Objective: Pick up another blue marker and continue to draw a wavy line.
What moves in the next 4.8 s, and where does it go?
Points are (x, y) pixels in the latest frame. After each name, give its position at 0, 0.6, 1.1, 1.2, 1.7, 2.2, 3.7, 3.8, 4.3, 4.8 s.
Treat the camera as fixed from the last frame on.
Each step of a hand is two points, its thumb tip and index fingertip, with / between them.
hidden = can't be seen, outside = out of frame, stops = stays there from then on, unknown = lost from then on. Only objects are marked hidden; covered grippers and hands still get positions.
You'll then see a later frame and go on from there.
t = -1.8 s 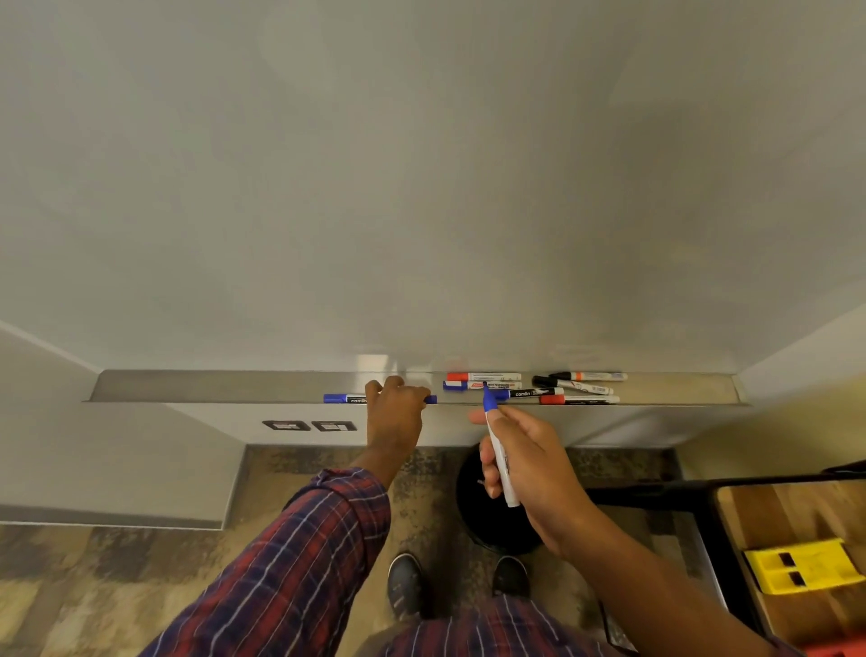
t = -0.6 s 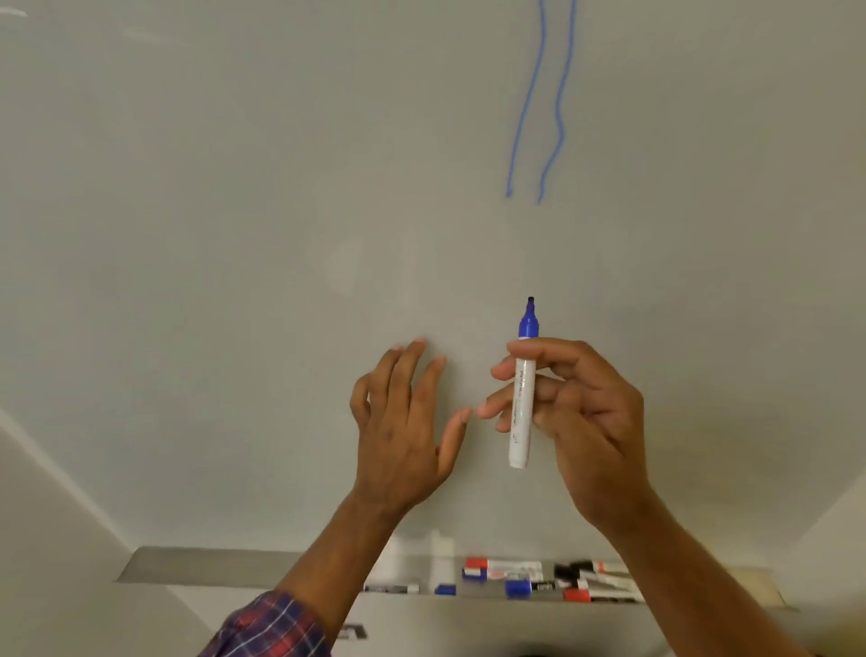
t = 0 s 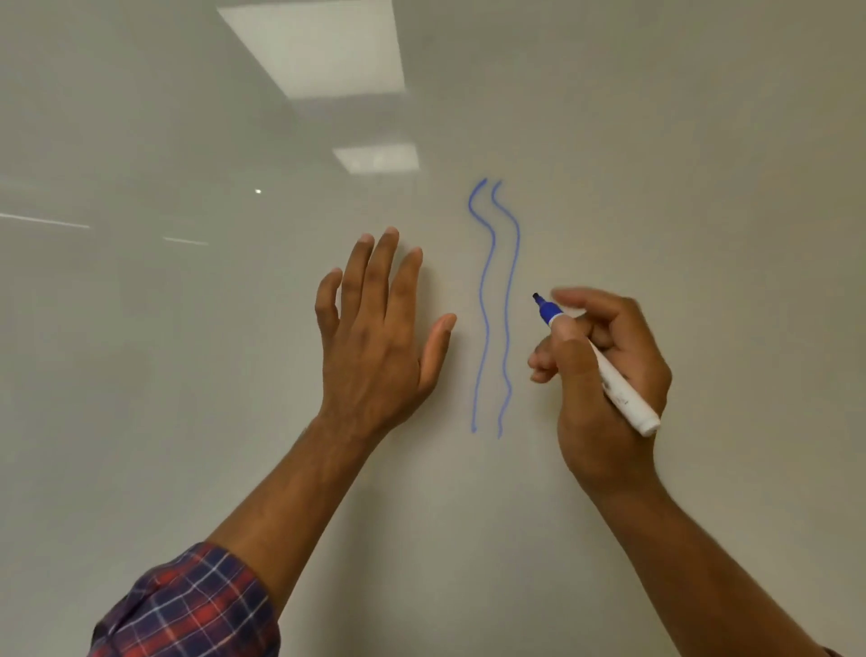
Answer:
white-barrel blue marker: (598, 366) (569, 217) (557, 229) (577, 252) (578, 445) (619, 374) (568, 443) (562, 460) (570, 513) (546, 627)
left hand: (437, 310)/(397, 256) (432, 264)/(400, 199) (430, 265)/(401, 199) (431, 262)/(401, 199) (431, 264)/(401, 201) (430, 271)/(403, 207) (430, 275)/(403, 213) (432, 280)/(405, 217) (434, 381)/(401, 318) (443, 573)/(409, 513)
right hand: (563, 326)/(555, 315) (538, 195)/(547, 194) (534, 219)/(541, 225) (545, 241)/(553, 249) (546, 432)/(551, 436) (567, 347)/(575, 332) (549, 419)/(551, 426) (542, 427)/(544, 431) (536, 482)/(543, 475) (534, 608)/(513, 583)

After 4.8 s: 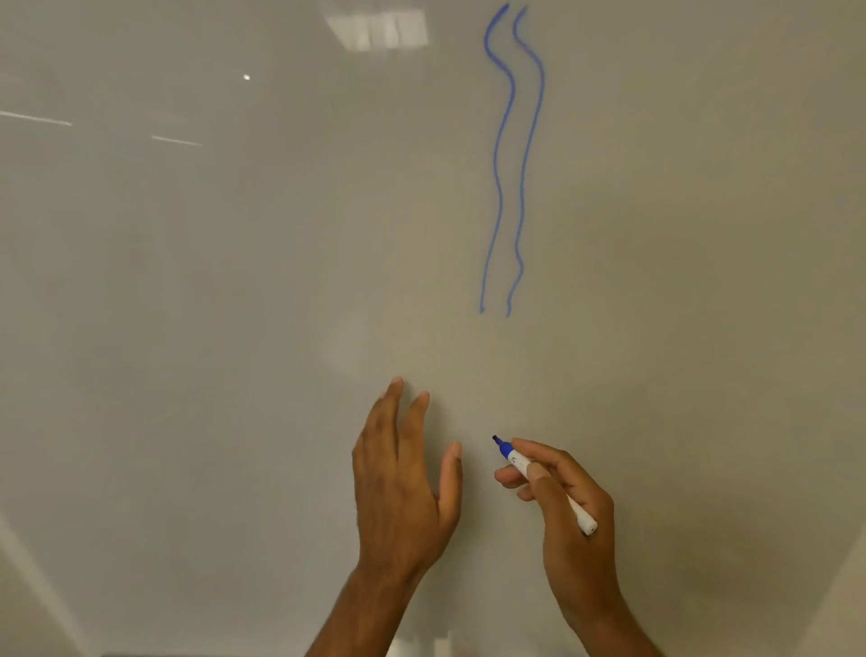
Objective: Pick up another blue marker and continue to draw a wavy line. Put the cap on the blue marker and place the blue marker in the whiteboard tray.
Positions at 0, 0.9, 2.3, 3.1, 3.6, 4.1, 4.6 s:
white-barrel blue marker: (544, 485) outside outside outside outside outside outside
left hand: (451, 443)/(418, 393) outside outside outside outside outside outside
right hand: (534, 470)/(515, 451) outside outside outside outside outside outside

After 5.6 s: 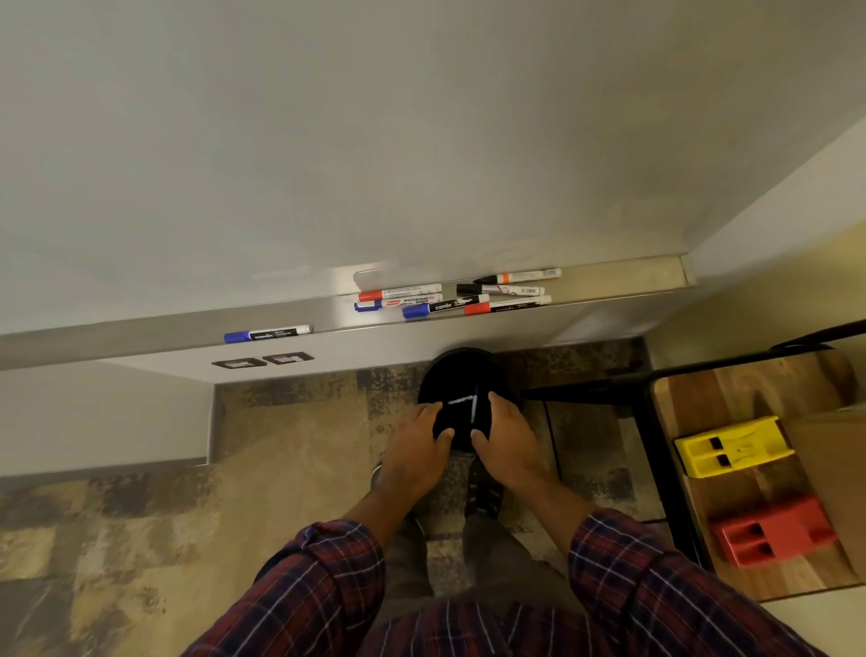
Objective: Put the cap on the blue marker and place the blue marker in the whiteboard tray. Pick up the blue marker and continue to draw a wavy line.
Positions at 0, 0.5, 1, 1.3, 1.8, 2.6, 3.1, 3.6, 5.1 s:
blue marker with black label: (447, 306) (447, 306) (447, 306) (447, 306) (426, 310) (374, 318) (358, 323) (353, 336) (362, 358)
blue marker cap: (415, 312) (415, 312) (415, 312) (415, 312) (401, 314) (335, 289) (329, 295) (327, 293) (301, 330)
left hand: (448, 426)/(436, 399) (441, 394)/(427, 367) (379, 359)/(363, 316) (368, 363)/(363, 323) (368, 359)/(360, 322) (309, 287)/(341, 285) (304, 289)/(344, 280) (309, 291)/(346, 281) (283, 326)/(295, 327)
right hand: (475, 429)/(495, 392) (470, 385)/(481, 348) (464, 321)/(451, 305) (461, 313)/(447, 301) (458, 314)/(438, 305) (363, 332)/(350, 308) (336, 312)/(319, 343) (331, 305)/(293, 327) (332, 314)/(312, 344)

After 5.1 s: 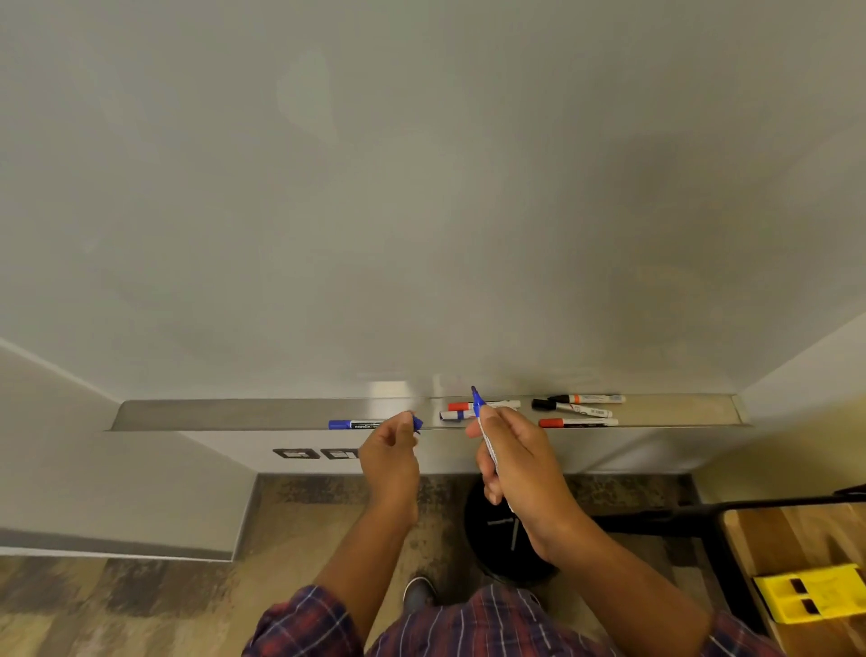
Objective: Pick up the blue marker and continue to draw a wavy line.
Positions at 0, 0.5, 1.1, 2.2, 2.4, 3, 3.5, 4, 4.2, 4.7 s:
blue marker with black label: (492, 450) (484, 426) (462, 405) (547, 7) outside hidden hidden hidden outside outside
left hand: (406, 418)/(417, 420) (409, 419)/(417, 406) (413, 421)/(414, 411) (415, 55)/(391, 3) outside unknown
right hand: (486, 410)/(465, 432) (478, 396)/(458, 402) (457, 394)/(443, 382) (575, 72)/outside outside unknown

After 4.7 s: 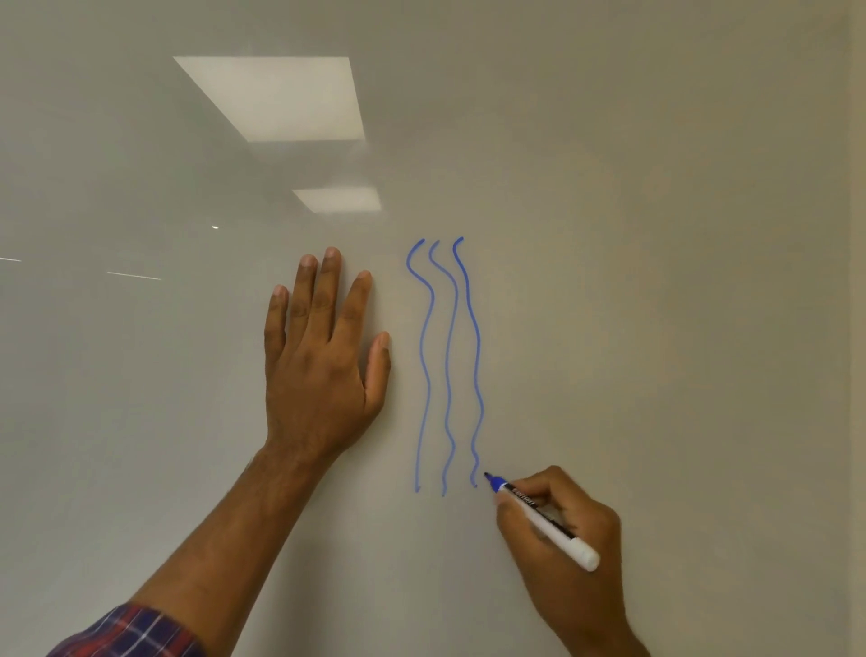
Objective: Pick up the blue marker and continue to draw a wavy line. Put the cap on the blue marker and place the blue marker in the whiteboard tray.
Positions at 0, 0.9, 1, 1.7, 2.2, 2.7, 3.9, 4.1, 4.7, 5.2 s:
blue marker with black label: (543, 522) (518, 275) (515, 278) (544, 454) (536, 555) (546, 593) outside outside outside outside
left hand: (369, 332)/(346, 272) (369, 335)/(349, 273) (369, 335)/(348, 273) (369, 334)/(350, 276) (371, 344)/(351, 284) (375, 450)/(353, 395) outside outside outside outside
right hand: (504, 500)/(512, 517) (495, 261)/(499, 258) (492, 266)/(494, 263) (516, 442)/(518, 443) (507, 542)/(514, 532) (499, 567)/(511, 557) outside outside outside outside

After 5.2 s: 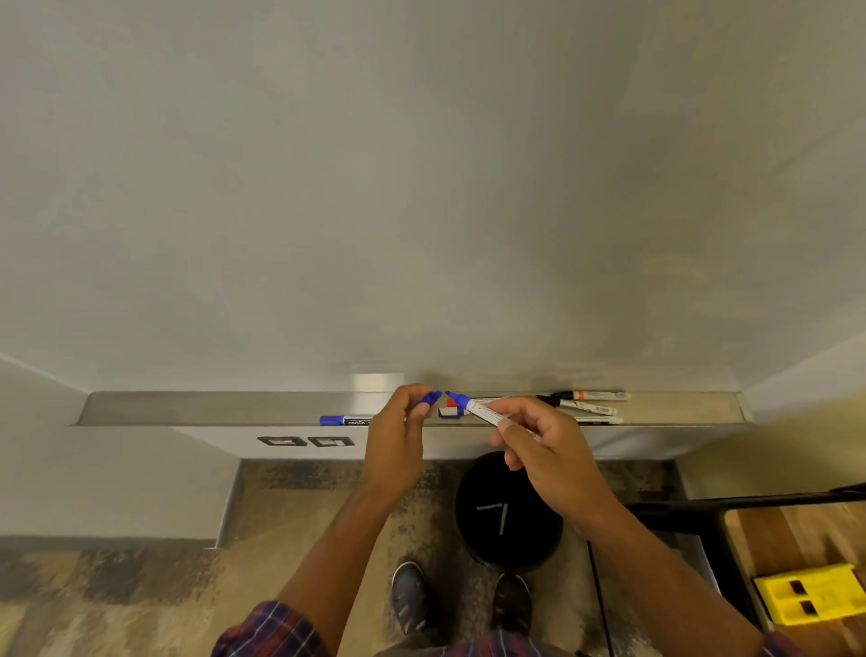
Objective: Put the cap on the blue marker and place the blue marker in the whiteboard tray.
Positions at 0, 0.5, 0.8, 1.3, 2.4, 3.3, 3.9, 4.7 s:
blue marker with black label: (495, 419) (490, 435) (486, 437) (487, 430) (437, 438) (382, 408) (373, 408) (356, 409)
blue marker cap: (432, 397) (430, 411) (441, 412) (455, 406) (395, 422) hidden hidden (333, 408)
left hand: (419, 402)/(432, 393) (425, 410)/(442, 400) (429, 405)/(437, 393) (441, 395)/(448, 382) (394, 429)/(392, 407) (376, 418)/(385, 399) (360, 423)/(376, 405) (423, 432)/(420, 408)
right hand: (505, 419)/(487, 408) (492, 434)/(476, 424) (490, 435)/(478, 430) (487, 425)/(480, 432) (470, 427)/(455, 459) (429, 439)/(429, 428) (428, 457)/(430, 423) (480, 436)/(472, 409)

